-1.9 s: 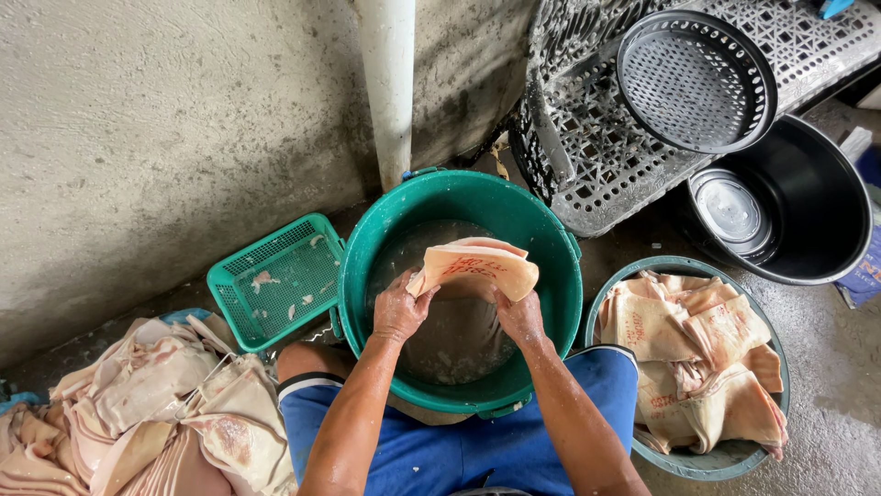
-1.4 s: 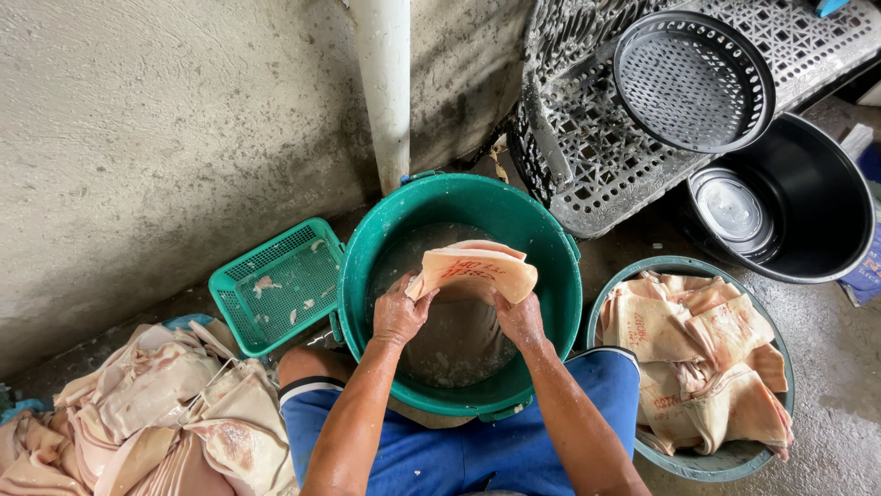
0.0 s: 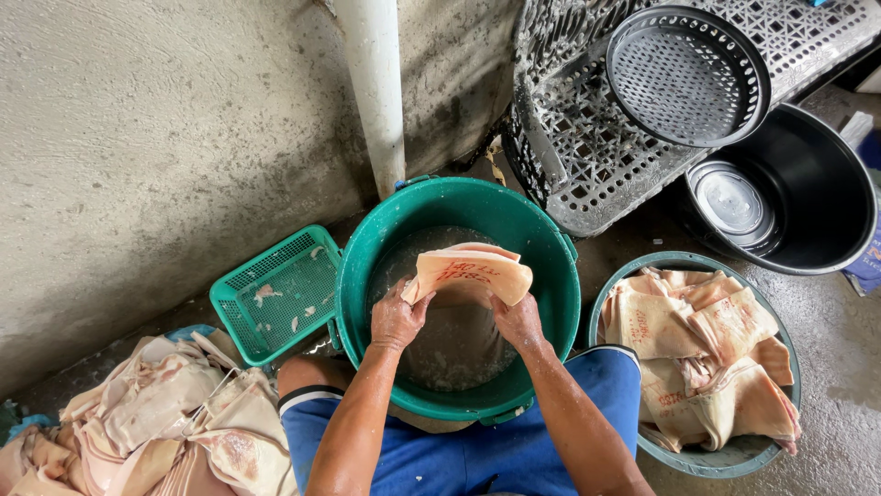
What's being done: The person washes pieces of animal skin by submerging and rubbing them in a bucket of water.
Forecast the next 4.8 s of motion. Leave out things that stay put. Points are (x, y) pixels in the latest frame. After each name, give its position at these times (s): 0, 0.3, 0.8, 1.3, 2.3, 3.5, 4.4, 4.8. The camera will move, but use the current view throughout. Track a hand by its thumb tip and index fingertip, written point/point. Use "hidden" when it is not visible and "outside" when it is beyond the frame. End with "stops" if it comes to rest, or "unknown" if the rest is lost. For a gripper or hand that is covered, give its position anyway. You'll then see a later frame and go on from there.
stack of skin sheets stamped 27382: (468, 271) (468, 272) (468, 272) (481, 272) (788, 329) (761, 377) (725, 369) (725, 369)
plain pink skin sheet: hidden hidden hidden hidden hidden hidden (583, 286) (466, 292)
left hand: (433, 291)/(421, 279) (432, 290)/(421, 280) (433, 291)/(421, 279) (453, 280)/(452, 260) (799, 290)/(800, 272) (733, 373)/(761, 353) (553, 247)/(558, 205) (418, 264)/(408, 230)
right hand: (491, 293)/(492, 280) (491, 294)/(491, 280) (490, 296)/(490, 282) (513, 299)/(516, 283) (797, 368)/(821, 366) (757, 386)/(777, 395) (562, 252)/(598, 220) (461, 261)/(484, 235)

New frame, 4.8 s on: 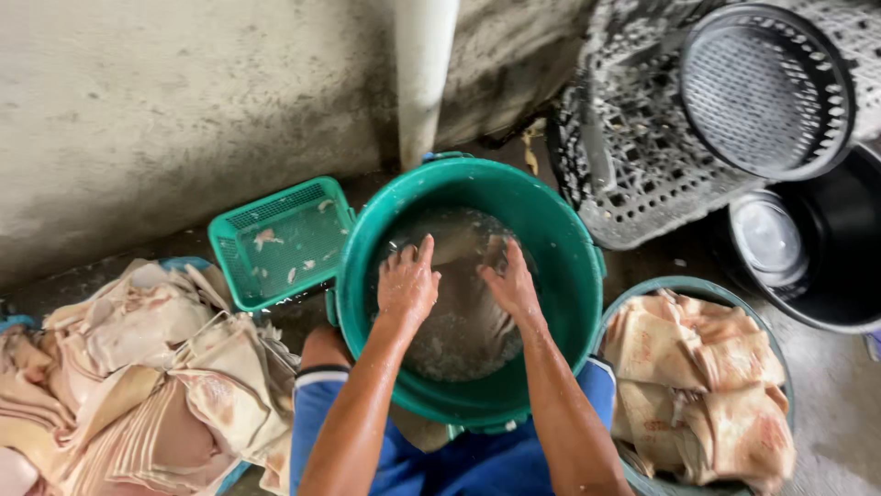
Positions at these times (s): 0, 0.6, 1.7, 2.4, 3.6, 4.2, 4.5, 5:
plain pink skin sheet: (489, 310) (402, 262) hidden hidden hidden (447, 281) (440, 299) (480, 266)
left hand: (437, 277)/(427, 238) (417, 291)/(415, 265) (431, 302)/(430, 307) (410, 293)/(429, 292) (411, 274)/(439, 271) (412, 289)/(420, 297) (422, 306)/(418, 311) (438, 265)/(444, 262)
right hand: (484, 271)/(512, 241) (443, 271)/(439, 258) (452, 328)/(440, 305) (442, 313)/(433, 296) (442, 282)/(446, 271) (478, 256)/(493, 232) (432, 311)/(432, 294) (532, 260)/(529, 255)

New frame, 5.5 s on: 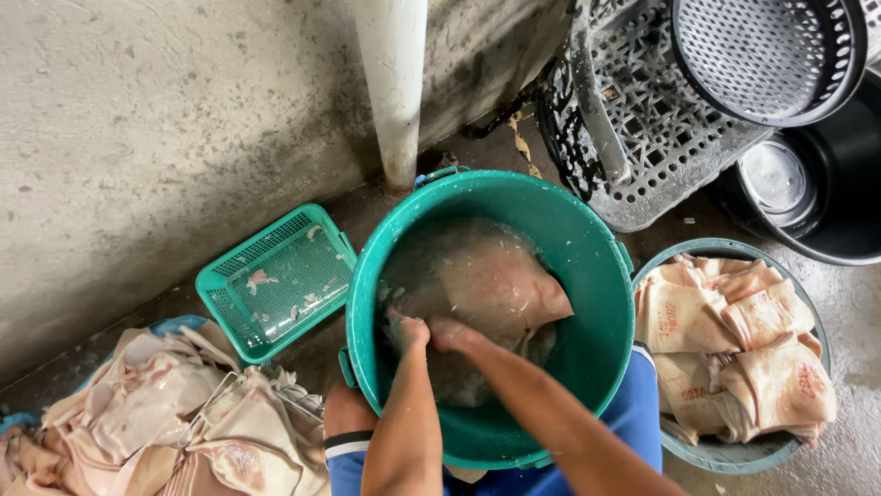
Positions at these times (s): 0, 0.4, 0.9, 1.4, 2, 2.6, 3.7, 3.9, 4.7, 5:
skin sheet stamped 28062: hidden hidden (451, 325) (458, 312) (457, 331) (476, 331) (472, 369) (523, 359) (480, 307) (482, 317)
bunch of folded pale skin sheets: (395, 324) (393, 332) (430, 316) (427, 299) (412, 305) (433, 319) (418, 325) (428, 332) (397, 325) hidden
left hand: (416, 321)/(390, 305) (401, 314)/(395, 312) (438, 303)/(403, 305) (438, 315)/(423, 300) (428, 318)/(413, 307) (438, 315)/(420, 297) (445, 330)/(429, 316) (431, 316)/(410, 307) (420, 311)/(409, 304) (428, 317)/(432, 316)
right hand: (429, 342)/(431, 343) (415, 350)/(416, 347) (443, 318)/(447, 311) (457, 312)/(453, 302) (456, 309)/(452, 303) (480, 317)/(476, 317) (457, 325)/(467, 303) (512, 326)/(515, 309) (475, 300)/(472, 286) (468, 310)/(464, 297)

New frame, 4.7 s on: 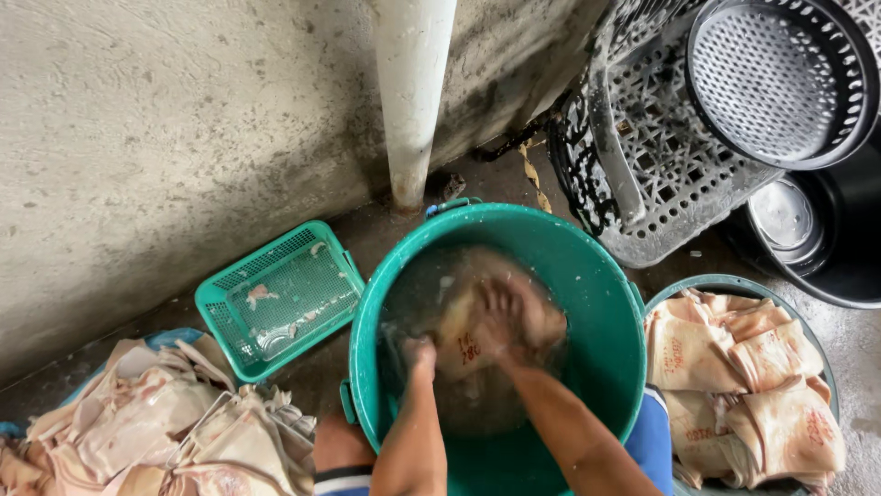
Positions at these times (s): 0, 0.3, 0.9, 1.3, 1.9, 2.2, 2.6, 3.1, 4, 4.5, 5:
skin sheet stamped 28062: (485, 331) (485, 338) (480, 344) (470, 302) (463, 307) (460, 297) (470, 273) (498, 306) (510, 304) stops
bunch of folded pale skin sheets: (399, 344) hidden hidden hidden hidden hidden hidden hidden (408, 342) (424, 335) (416, 346)
left hand: (424, 332)/(413, 324) (431, 338)/(435, 337) (412, 337)/(413, 332) (435, 320)/(452, 317) (426, 331)/(438, 328) (419, 327)/(430, 324) (412, 296)/(414, 291) (416, 342)/(410, 351) (424, 348)/(407, 349) (423, 360)/(400, 336) (419, 349)/(407, 355)
right hand: (481, 325)/(478, 311) (472, 333)/(469, 320) (480, 325)/(480, 315) (496, 329)/(480, 296) (448, 352)/(435, 330) (448, 336)/(442, 316) (466, 302)/(460, 285) (523, 315)/(521, 301) (439, 344)/(467, 321) (443, 352)/(470, 326) (442, 352)/(468, 326)

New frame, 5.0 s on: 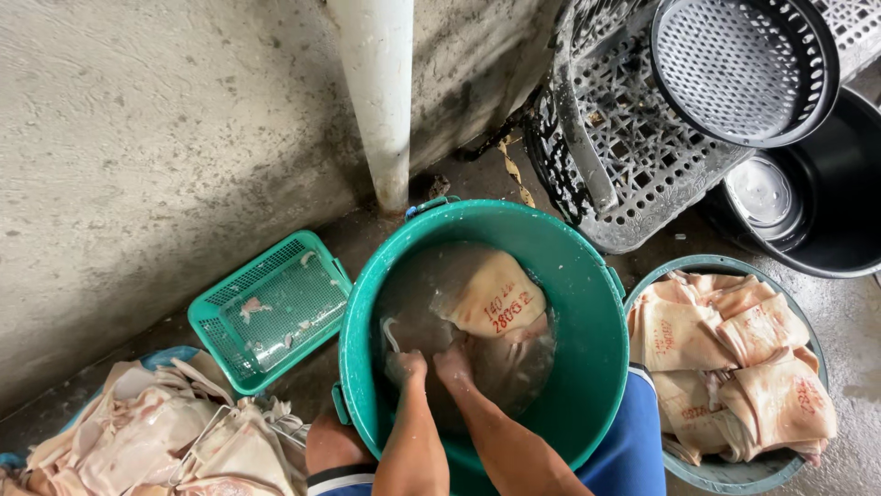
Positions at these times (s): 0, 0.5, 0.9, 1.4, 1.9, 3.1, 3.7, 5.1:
bunch of folded pale skin sheets: (410, 347) (428, 339) hidden hidden hidden hidden hidden hidden
left hand: (413, 350)/(402, 357) (420, 338)/(414, 346) (426, 335)/(425, 345) (424, 341)/(426, 348) (430, 345)/(430, 349) (430, 345)/(429, 349) (440, 334)/(439, 336) (430, 329)/(429, 329)
right hand: (435, 352)/(460, 324) (455, 336)/(459, 337) (452, 334)/(456, 336) (449, 332)/(453, 338) (452, 336)/(455, 338) (467, 326)/(464, 323) (462, 327)/(460, 323) (459, 312)/(457, 306)

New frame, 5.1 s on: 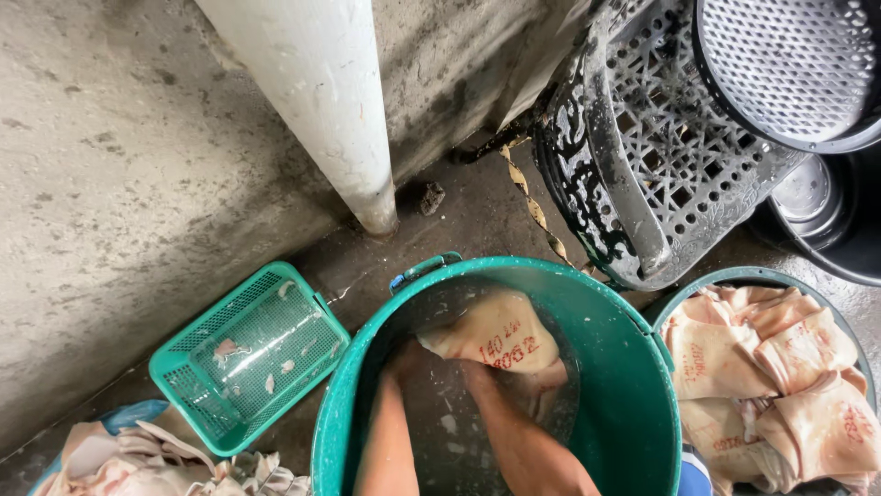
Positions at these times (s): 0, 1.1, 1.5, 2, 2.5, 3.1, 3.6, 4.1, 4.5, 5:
bunch of folded pale skin sheets: hidden (414, 411) (434, 456) (432, 458) (447, 468) (416, 413) (466, 480) (466, 480) hidden hidden
whitish skin piece: hidden hidden hidden hidden hidden hidden (438, 392) (441, 370) (430, 391) (434, 362)
left hand: (423, 347)/(422, 346) (437, 417)/(437, 403) (408, 386)/(396, 359) (408, 385)/(401, 380) (433, 396)/(421, 385) (439, 399)/(417, 385) (412, 366)/(411, 370) (389, 359)/(399, 354) (395, 385)/(396, 391) (396, 372)/(393, 374)
right hand: (454, 332)/(452, 322) (420, 376)/(419, 349) (448, 398)/(433, 383) (460, 421)/(425, 393) (475, 435)/(445, 419) (412, 365)/(420, 347) (456, 440)/(452, 419) (506, 357)/(508, 347) (459, 431)/(456, 376) (458, 376)/(450, 339)

